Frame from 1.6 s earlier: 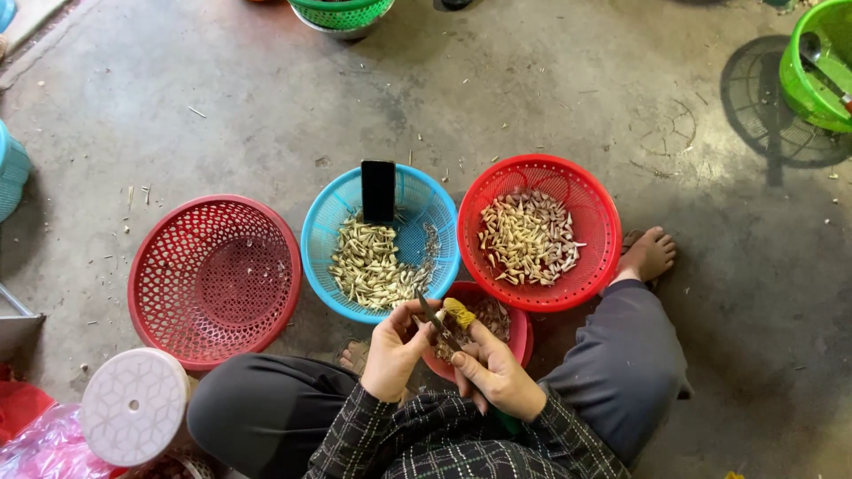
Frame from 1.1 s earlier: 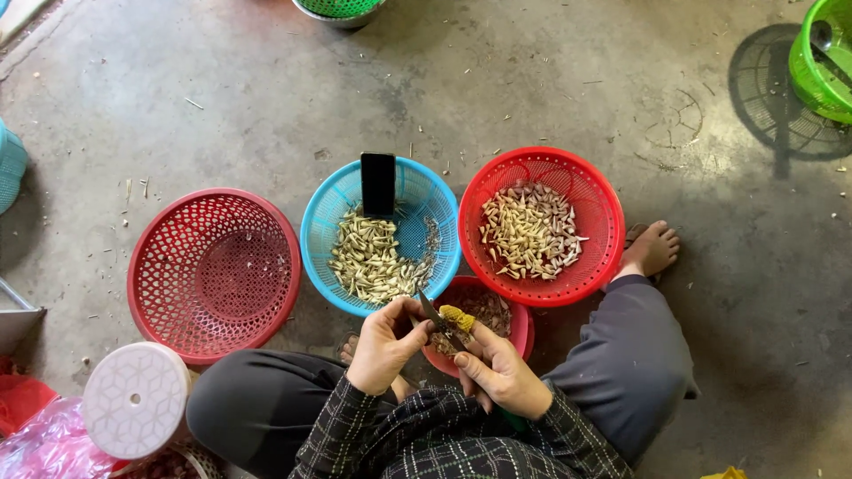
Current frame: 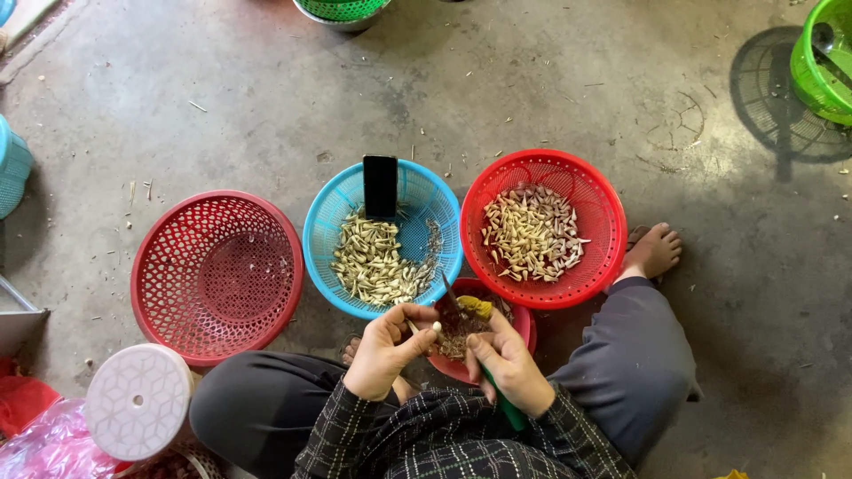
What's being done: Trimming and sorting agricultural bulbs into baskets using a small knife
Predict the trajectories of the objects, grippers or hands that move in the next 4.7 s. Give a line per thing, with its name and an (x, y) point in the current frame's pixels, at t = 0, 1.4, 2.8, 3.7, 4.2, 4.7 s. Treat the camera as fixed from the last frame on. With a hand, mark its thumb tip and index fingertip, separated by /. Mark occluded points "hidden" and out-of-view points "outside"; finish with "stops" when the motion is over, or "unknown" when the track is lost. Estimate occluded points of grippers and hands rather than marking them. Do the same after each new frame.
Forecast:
small green-handled knife: (477, 357) (474, 372) (458, 373) (403, 393) (424, 360) (426, 355)
small garlic clove: (435, 326) (440, 307) (399, 334) (369, 354) (407, 336) (410, 332)
left hand: (432, 335)/(433, 319) (426, 317)/(429, 309) (399, 344)/(395, 323) (363, 371)/(356, 358) (401, 353)/(397, 338) (401, 348)/(403, 332)
right hand: (468, 343)/(461, 302) (465, 347)/(453, 302) (447, 357)/(426, 326) (408, 393)/(387, 348) (435, 373)/(418, 330) (435, 369)/(420, 329)

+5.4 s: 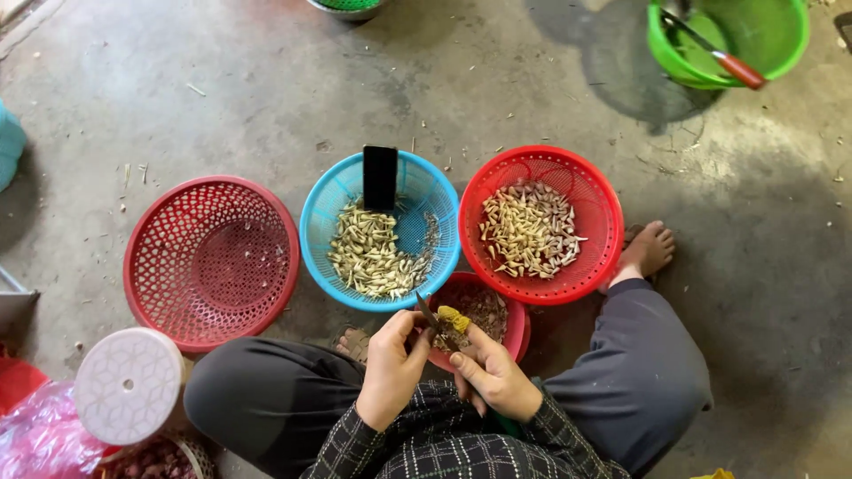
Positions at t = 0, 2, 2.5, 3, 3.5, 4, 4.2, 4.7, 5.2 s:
small green-handled knife: (454, 349) (590, 338) (625, 358) (596, 362) (570, 358) (543, 372) (518, 377) (496, 419) (485, 443)
blue plastic basket of garlic cloves: (381, 230) (381, 230) (381, 230) (394, 201) (442, 85) (404, 146) stops
large pink basket of shallots: hidden hidden hidden (333, 272) (346, 231) (327, 223) (284, 218) (239, 215) (239, 215)
small garlic clove: (434, 323) hidden hidden hidden hidden hidden hidden hidden (470, 367)
right hand: (456, 359)/(446, 317) (592, 330)/(591, 297) (630, 345)/(629, 322) (597, 361)/(609, 334) (570, 362)/(581, 337) (546, 364)/(557, 332) (520, 377)/(525, 347) (494, 419)/(484, 380) (486, 427)/(482, 375)

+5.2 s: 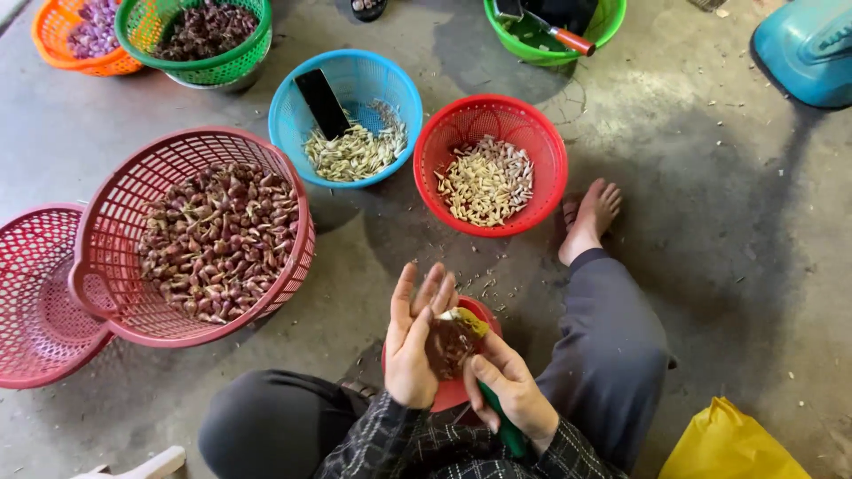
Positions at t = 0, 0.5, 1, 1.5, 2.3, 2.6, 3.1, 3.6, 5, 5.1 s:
small green-handled knife: (479, 379) (473, 370) (480, 374) (500, 371) (499, 354) (488, 333) (430, 357) (425, 359) (433, 363) (419, 357)
blue plastic basket of garlic cloves: (346, 118) (346, 118) (346, 118) (333, 129) (373, 193) (373, 197) (351, 211) stops
small garlic clove: (446, 315) (444, 325) (440, 314) hidden hidden hidden (396, 302) (402, 317) stops
left hand: (430, 315)/(415, 269) (435, 336)/(433, 326) (421, 317)/(423, 309) (364, 200)/(366, 196) (366, 270)/(367, 263) (392, 271)/(391, 265) (385, 311)/(386, 301) (391, 326)/(391, 316) (396, 330)/(395, 318) (395, 332)/(396, 318)
right hand: (475, 361)/(458, 322) (476, 361)/(458, 322) (481, 359)/(466, 317) (500, 359)/(497, 321) (496, 332)/(487, 308) (486, 325)/(476, 309) (422, 342)/(416, 300) (421, 358)/(416, 318) (425, 349)/(425, 304) (417, 356)/(415, 314)

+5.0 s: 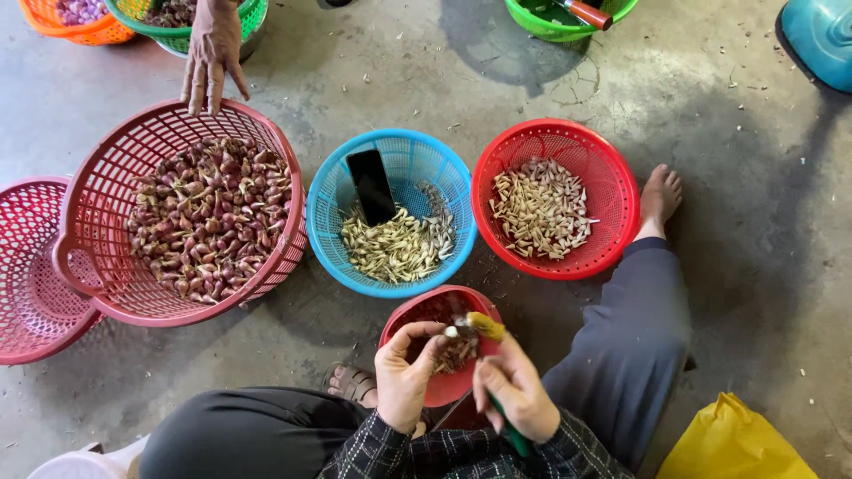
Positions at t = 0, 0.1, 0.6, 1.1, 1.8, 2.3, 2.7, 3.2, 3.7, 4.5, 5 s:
small green-handled knife: (486, 379) (471, 372) (483, 378) (466, 366) (485, 391) (484, 389) (485, 384) (495, 367) (494, 360) (499, 355) (750, 65)
left hand: (443, 342)/(441, 329) (441, 343)/(440, 327) (431, 334)/(437, 323) (430, 359)/(439, 329) (441, 338)/(446, 327) (441, 338)/(441, 322) (440, 337)/(442, 324) (460, 343)/(459, 335) (461, 331)/(459, 332) (440, 342)/(449, 341) (404, 336)/(423, 326)
right hand: (478, 366)/(473, 315) (470, 373)/(462, 325) (481, 367)/(472, 318) (466, 378)/(456, 338) (481, 372)/(466, 329) (480, 372)/(470, 326) (484, 363)/(467, 329) (492, 349)/(478, 321) (490, 345)/(477, 321) (499, 334)/(483, 310) (776, 14)/(769, 20)

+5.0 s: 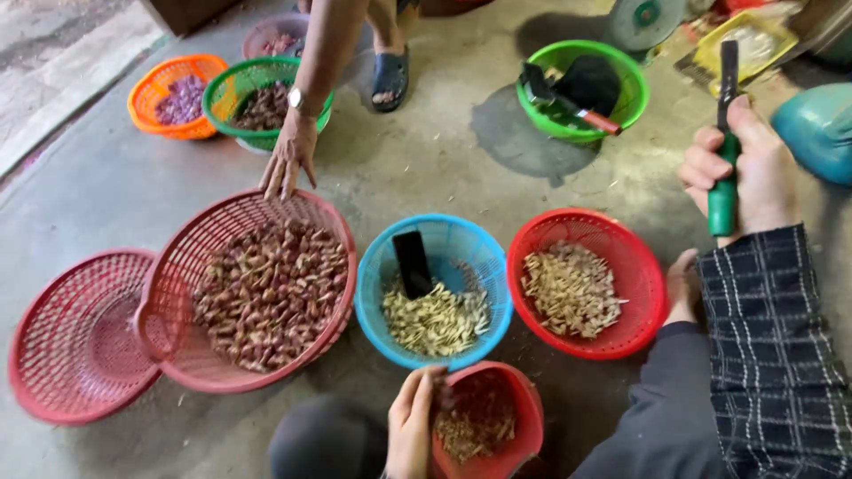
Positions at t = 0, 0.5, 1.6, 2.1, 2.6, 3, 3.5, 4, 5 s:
small green-handled knife: (726, 140) (593, 325) (516, 431) (515, 431) (514, 437) (513, 436) (513, 437) (512, 432) (521, 428)
small garlic clove: hidden (456, 336) (483, 377) (492, 388) (488, 381) (491, 384) (492, 387) (494, 389) (492, 382)
left hand: (427, 378)/(445, 370) (455, 341)/(459, 324) (472, 386)/(479, 380) (483, 396)/(485, 381) (480, 395)/(482, 382) (480, 394)/(482, 384) (483, 396)/(483, 386) (487, 401)/(487, 389) (485, 395)/(483, 382)
right hand: (741, 102)/(736, 107) (586, 294)/(584, 318) (517, 415)/(499, 381) (518, 415)/(497, 387) (516, 424)/(502, 377) (514, 422)/(496, 386) (514, 426)/(498, 385) (513, 417)/(501, 374) (524, 416)/(501, 384)

